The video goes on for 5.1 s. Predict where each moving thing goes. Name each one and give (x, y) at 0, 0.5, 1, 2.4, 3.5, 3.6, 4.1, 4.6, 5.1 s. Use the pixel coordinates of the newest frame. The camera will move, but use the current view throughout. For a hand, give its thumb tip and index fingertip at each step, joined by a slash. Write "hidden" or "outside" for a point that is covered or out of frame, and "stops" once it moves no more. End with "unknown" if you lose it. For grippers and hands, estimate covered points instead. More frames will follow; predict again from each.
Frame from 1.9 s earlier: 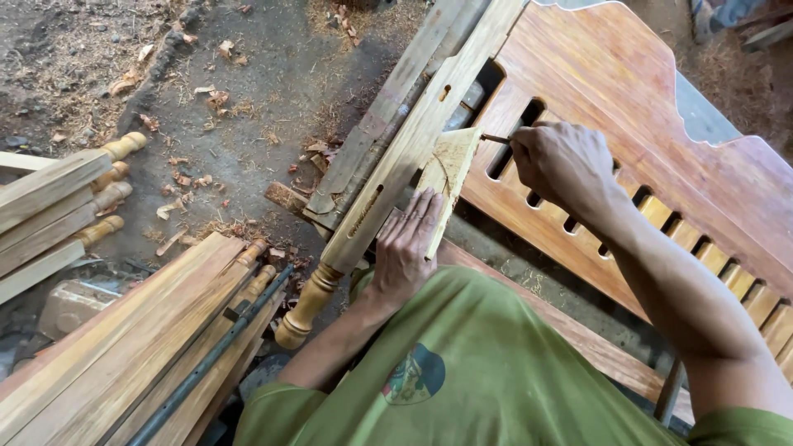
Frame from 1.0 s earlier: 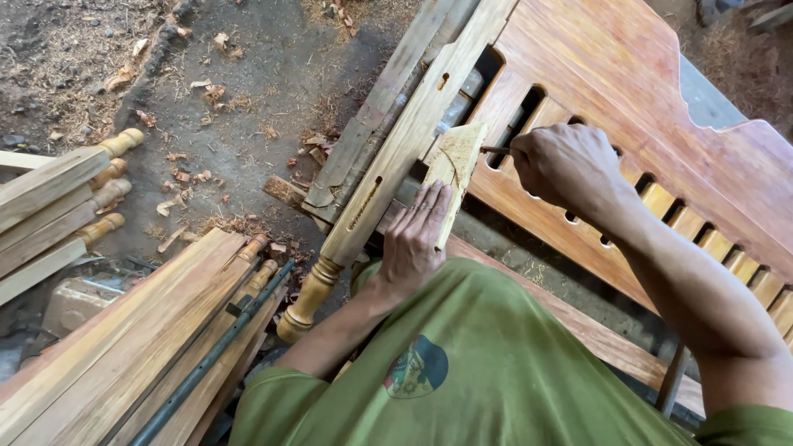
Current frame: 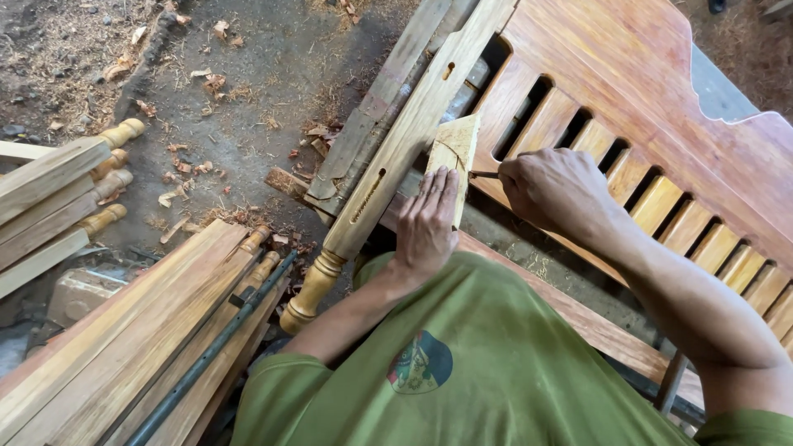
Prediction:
small pale wooden board with reddish smear: (452, 162) (338, 139) (264, 162) (269, 167) (274, 166) (274, 166) (281, 170) (359, 162) (363, 157)
narrow chisel with blue-green handle: (499, 175) (484, 159) (451, 144) (463, 138) (468, 136) (472, 133) (507, 116) (420, 156) (435, 129)
left hand: (439, 219)/(454, 171) (348, 196)/(325, 157) (281, 195)/(258, 178) (285, 198)/(263, 180) (289, 198)/(269, 179) (288, 198)/(268, 180) (295, 202)/(280, 183) (354, 201)/(350, 187) (358, 198)/(355, 184)
right hand: (510, 188)/(528, 197) (488, 161)/(479, 157) (451, 150)/(450, 147) (447, 146)/(442, 148) (453, 149)/(452, 149) (458, 147)/(457, 147) (487, 126)/(483, 125) (408, 156)/(399, 146) (424, 130)/(414, 120)

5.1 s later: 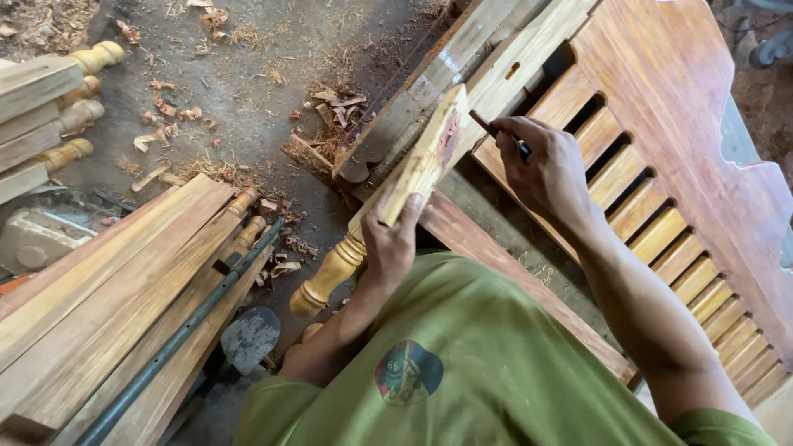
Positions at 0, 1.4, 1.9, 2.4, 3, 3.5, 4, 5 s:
small pale wooden board with reddish smear: (428, 155) (442, 132) (443, 128) (444, 130) (464, 134) (465, 145) (417, 123) (398, 126)
narrow chisel with blue-green handle: (512, 140) (509, 130) (517, 176) (510, 204) (535, 137) (524, 154) (544, 148) (523, 148)
left hand: (416, 198)/(412, 181) (429, 193)/(418, 176) (427, 189)/(418, 171) (437, 182)/(428, 163) (456, 183)/(445, 155) (459, 190)/(446, 158) (417, 166)/(402, 139) (397, 170)/(383, 146)
right hand: (500, 138)/(490, 126) (506, 136)/(505, 139) (487, 175)/(493, 178) (477, 203)/(477, 203) (511, 134)/(511, 136) (503, 155)/(506, 157) (530, 148)/(527, 141) (498, 148)/(495, 146)

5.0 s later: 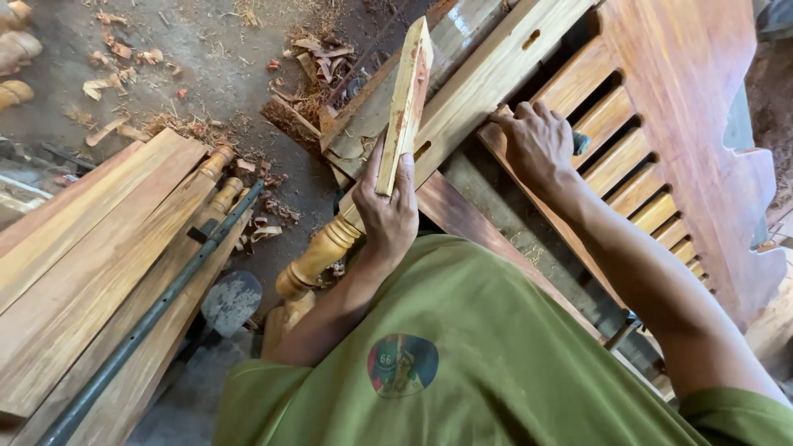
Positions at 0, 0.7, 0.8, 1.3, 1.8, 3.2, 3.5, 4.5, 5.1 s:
small pale wooden board with reddish smear: (406, 107) (389, 117) (384, 119) (393, 116) (372, 118) (387, 129) (379, 130) (386, 142) (410, 146)
narrow chisel with blue-green handle: (535, 130) (559, 94) (567, 91) (558, 98) (570, 76) (557, 114) (559, 123) (530, 131) (544, 173)
left hand: (403, 159)/(388, 129) (387, 169)/(369, 147) (382, 171)/(366, 148) (393, 171)/(373, 148) (373, 175)/(352, 156) (378, 182)/(368, 154) (368, 185)/(358, 158) (376, 196)/(367, 170) (398, 188)/(378, 176)
right hand: (508, 129)/(504, 126) (538, 84)/(534, 105) (548, 82)/(540, 104) (541, 88)/(531, 109) (537, 83)/(545, 105) (530, 115)/(529, 113) (535, 124)/(531, 127) (502, 133)/(503, 138) (531, 171)/(531, 159)

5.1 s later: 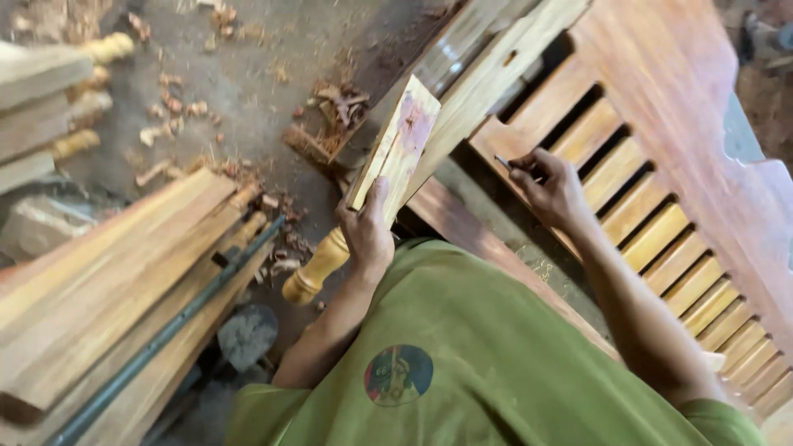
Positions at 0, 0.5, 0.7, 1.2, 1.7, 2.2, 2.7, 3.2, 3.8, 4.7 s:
small pale wooden board with reddish smear: (396, 146) (533, 169) (573, 189) (585, 175) (606, 153) (595, 141) (604, 124) (563, 96) (447, 55) (445, 51)
narrow chisel with blue-green handle: (527, 175) (590, 231) (620, 226) (645, 238) (711, 183) (684, 180) (670, 151) (624, 125) (596, 49) (617, 44)
left hand: (385, 182)/(370, 175) (501, 185)/(488, 171) (539, 202)/(525, 194) (538, 222)/(537, 200) (564, 202)/(568, 170) (557, 190)/(564, 162) (570, 170)/(576, 138) (536, 144)/(535, 116) (436, 97)/(427, 87) (434, 95)/(423, 82)
right hand: (514, 173)/(514, 163) (578, 218)/(584, 217) (606, 214)/(611, 217) (624, 230)/(633, 219) (691, 152)/(681, 148) (663, 146)/(647, 149) (655, 145)/(643, 147) (625, 112)/(609, 112) (591, 44)/(587, 41) (580, 38)/(580, 35)

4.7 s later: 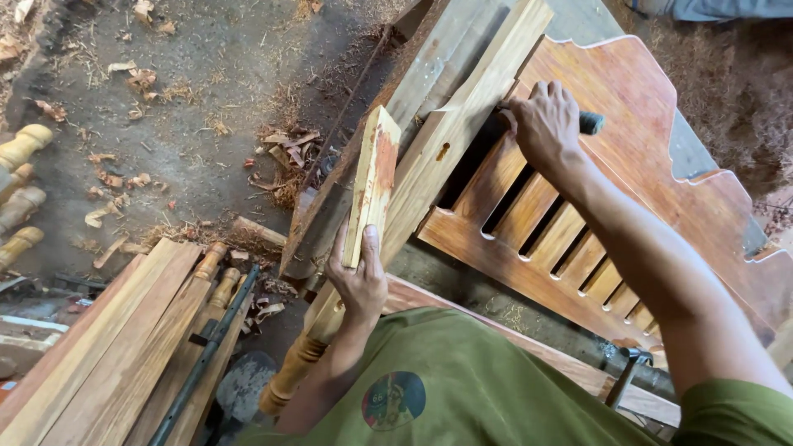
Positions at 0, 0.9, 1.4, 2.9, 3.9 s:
small pale wooden board with reddish smear: (372, 186) (353, 190) (351, 189) (348, 189) (415, 176)
narrow chisel with blue-green handle: (553, 119) (553, 106) (561, 101) (568, 74) (497, 183)
left hand: (369, 235)/(355, 222) (357, 241)/(331, 228) (353, 237)/(333, 221) (349, 238)/(325, 226) (417, 235)/(388, 216)
right hand: (515, 115)/(515, 109) (512, 107)/(525, 116) (525, 106)/(524, 96) (541, 79)/(535, 78) (473, 182)/(460, 180)

